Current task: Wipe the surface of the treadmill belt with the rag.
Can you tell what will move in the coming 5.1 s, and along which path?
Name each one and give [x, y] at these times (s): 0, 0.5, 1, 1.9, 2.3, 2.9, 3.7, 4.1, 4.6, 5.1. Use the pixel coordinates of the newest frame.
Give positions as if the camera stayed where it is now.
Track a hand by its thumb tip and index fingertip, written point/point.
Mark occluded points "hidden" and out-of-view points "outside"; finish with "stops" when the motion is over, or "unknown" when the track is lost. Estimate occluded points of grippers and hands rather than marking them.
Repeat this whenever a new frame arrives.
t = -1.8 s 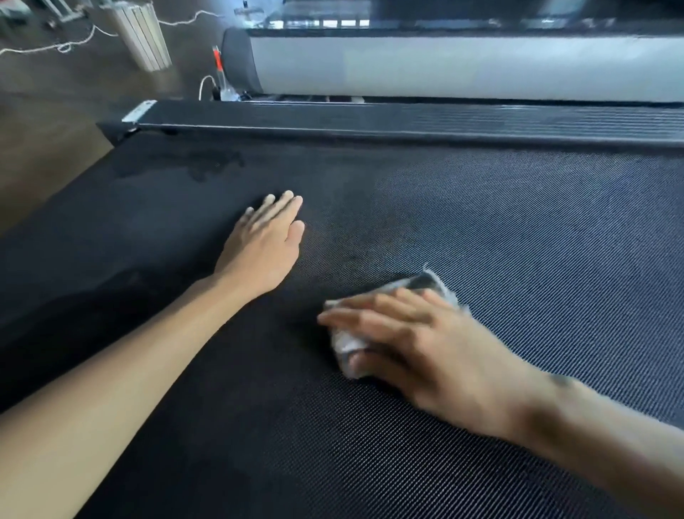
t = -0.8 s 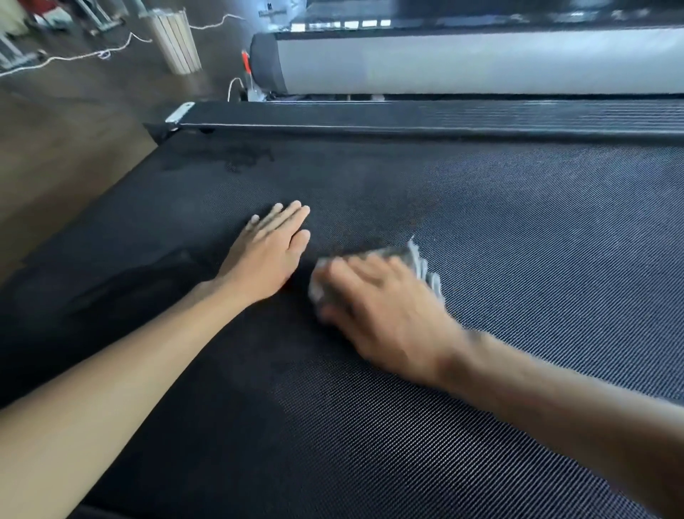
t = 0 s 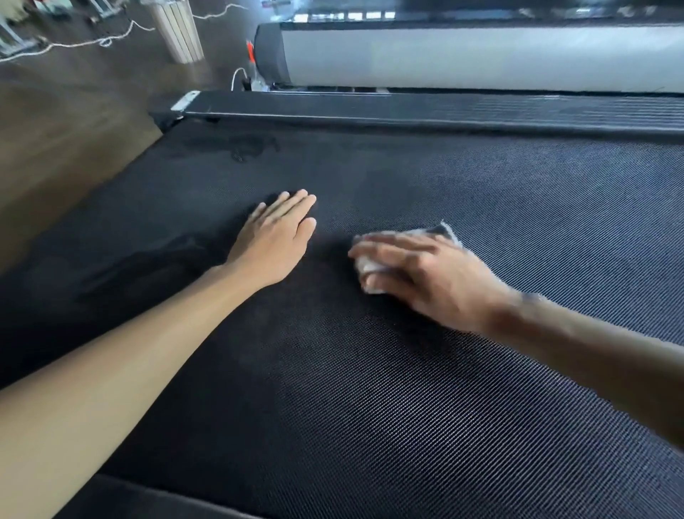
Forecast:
grey cleaning rag: [404, 259] [378, 294] [354, 333] [399, 249] [361, 353] [426, 195] [414, 217] [405, 166] [321, 211] [281, 175]
left hand: [308, 217]/[311, 192] [310, 218]/[312, 192] [308, 216]/[311, 191] [308, 217]/[312, 193] [311, 217]/[313, 193] [320, 189]/[318, 169] [293, 197]/[298, 173] [266, 182]/[274, 158] [247, 179]/[233, 144] [239, 185]/[217, 155]
right hand: [365, 278]/[349, 249] [357, 332]/[321, 277] [322, 394]/[283, 336] [367, 246]/[349, 215] [335, 384]/[296, 341] [394, 194]/[389, 156] [376, 205]/[381, 177] [372, 150]/[390, 128] [296, 199]/[294, 168] [255, 170]/[253, 146]

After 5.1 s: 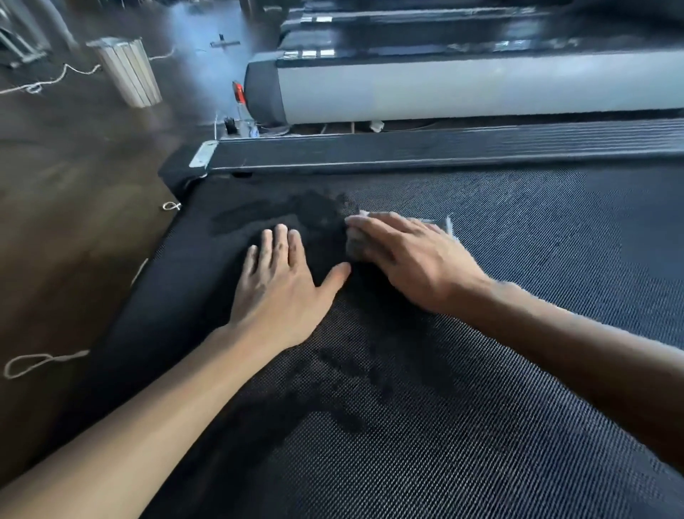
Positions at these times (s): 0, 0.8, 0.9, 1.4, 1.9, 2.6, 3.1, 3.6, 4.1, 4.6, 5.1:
grey cleaning rag: [398, 244] [506, 217] [453, 218] [489, 235] [487, 262] [442, 304] [473, 281] [465, 305] [481, 368] [454, 478] outside
left hand: [343, 264]/[290, 223] [344, 264]/[290, 224] [334, 259]/[289, 225] [318, 259]/[289, 227] [317, 260]/[291, 228] [315, 280]/[297, 241] [301, 286]/[288, 247] stops
right hand: [362, 241]/[349, 209] [463, 201]/[466, 171] [411, 210]/[410, 182] [438, 220]/[432, 192] [441, 249]/[431, 216] [387, 300]/[371, 263] [427, 264]/[408, 234] [417, 295]/[394, 258] [436, 378]/[399, 337] outside/[368, 462] outside

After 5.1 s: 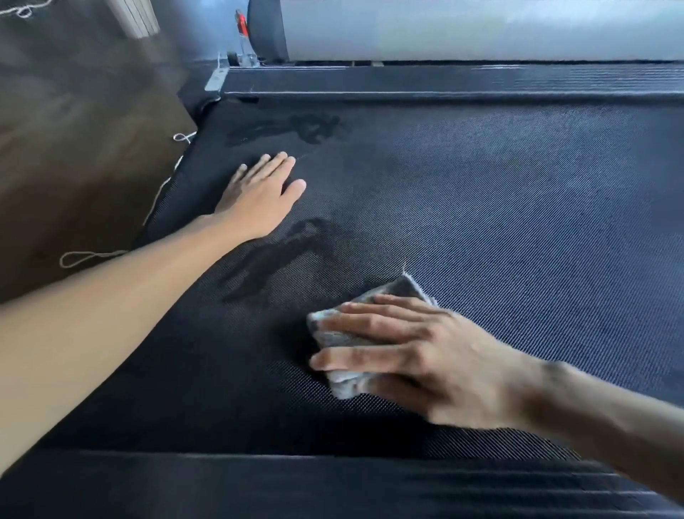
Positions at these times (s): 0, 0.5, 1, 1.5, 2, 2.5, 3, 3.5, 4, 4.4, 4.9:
grey cleaning rag: [369, 335] [351, 313] [361, 218] [378, 188] [359, 194] [347, 237] [271, 295] [240, 321] [254, 265] [331, 198] [358, 203]
left hand: [299, 181]/[290, 156] [299, 181]/[290, 155] [296, 182]/[290, 156] [256, 180]/[249, 157] [257, 180]/[248, 156] [247, 207]/[244, 178] [232, 208]/[230, 179] [230, 199]/[235, 175] [219, 192]/[222, 167] stops
right hand: [360, 382]/[318, 354] [314, 346]/[285, 316] [316, 228]/[305, 198] [337, 179]/[326, 159] [325, 187]/[309, 163] [319, 243]/[294, 218] [258, 327]/[221, 304] [206, 370]/[178, 350] [210, 295]/[190, 275] [291, 194]/[279, 174] [319, 203]/[306, 180]

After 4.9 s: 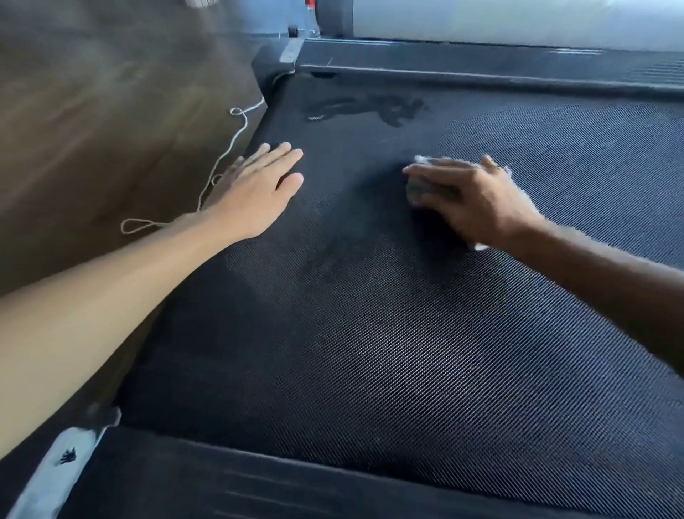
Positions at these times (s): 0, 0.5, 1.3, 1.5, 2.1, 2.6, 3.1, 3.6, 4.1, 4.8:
grey cleaning rag: [455, 197] [391, 286] [394, 188] [298, 307] [355, 236] [432, 129] [449, 132] [410, 140] [393, 163] [399, 134]
left hand: [296, 172]/[299, 148] [297, 171]/[299, 146] [296, 174]/[299, 146] [287, 171]/[296, 149] [294, 162]/[295, 137] [309, 143]/[303, 119] [311, 122]/[294, 101] [310, 125]/[294, 101] [300, 125]/[295, 100] [301, 119]/[293, 106]
right hand: [410, 193]/[397, 166] [367, 298]/[331, 284] [351, 184]/[335, 162] [264, 347]/[224, 318] [318, 254]/[293, 232] [395, 117]/[383, 102] [416, 121]/[405, 103] [388, 147]/[370, 130] [369, 190]/[343, 174] [374, 140]/[352, 129]

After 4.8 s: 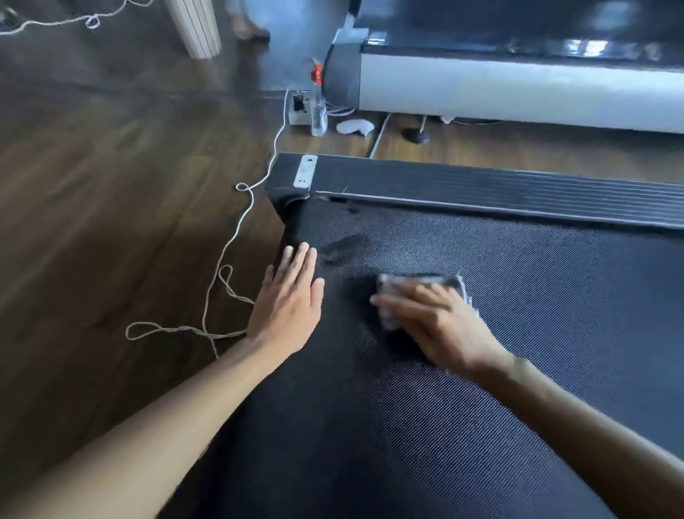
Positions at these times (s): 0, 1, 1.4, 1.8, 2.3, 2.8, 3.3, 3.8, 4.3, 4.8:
grey cleaning rag: [423, 308] [381, 268] [363, 246] [325, 241] [326, 226] [335, 249] [357, 267] [351, 284] [376, 285] [370, 308]
left hand: [321, 279]/[310, 249] [408, 270]/[372, 243] [370, 241]/[359, 216] [363, 230]/[325, 207] [357, 224]/[323, 199] [351, 235]/[305, 215] [383, 262]/[375, 232] [373, 279]/[364, 255] [400, 283]/[396, 258] [392, 304]/[392, 275]
right hand: [398, 314]/[375, 294] [439, 264]/[446, 239] [441, 271]/[449, 244] stops

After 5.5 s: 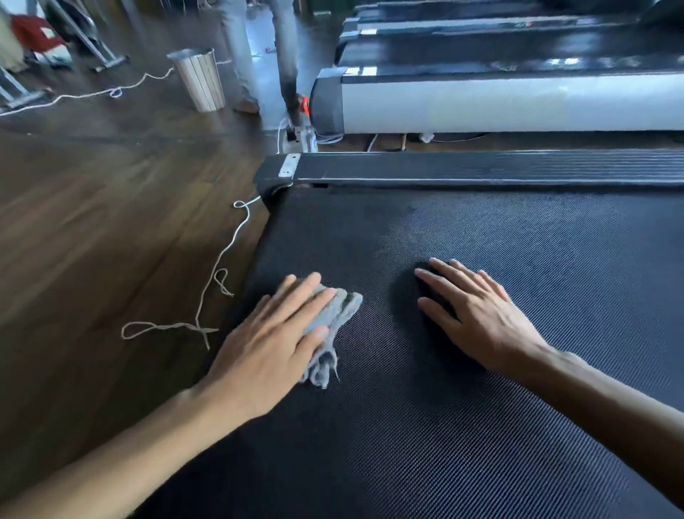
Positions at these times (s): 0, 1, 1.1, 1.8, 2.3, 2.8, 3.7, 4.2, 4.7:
grey cleaning rag: [312, 332] [331, 427] [293, 387] [265, 334] [233, 370] [305, 325] [401, 271] [421, 265] [421, 227]
left hand: [325, 330]/[336, 288] [346, 453]/[369, 384] [289, 392]/[315, 336] [267, 327]/[274, 291] [232, 364]/[251, 321] [325, 324]/[330, 288] [420, 267]/[429, 241] [441, 256]/[451, 239] [438, 214]/[438, 206]
right hand: [423, 302]/[415, 267] [427, 305]/[422, 271] [426, 304]/[422, 271] [406, 344]/[402, 305] [408, 345]/[404, 306] [439, 299]/[436, 275] [475, 239]/[473, 216] [477, 241]/[476, 217] [480, 246]/[477, 222]

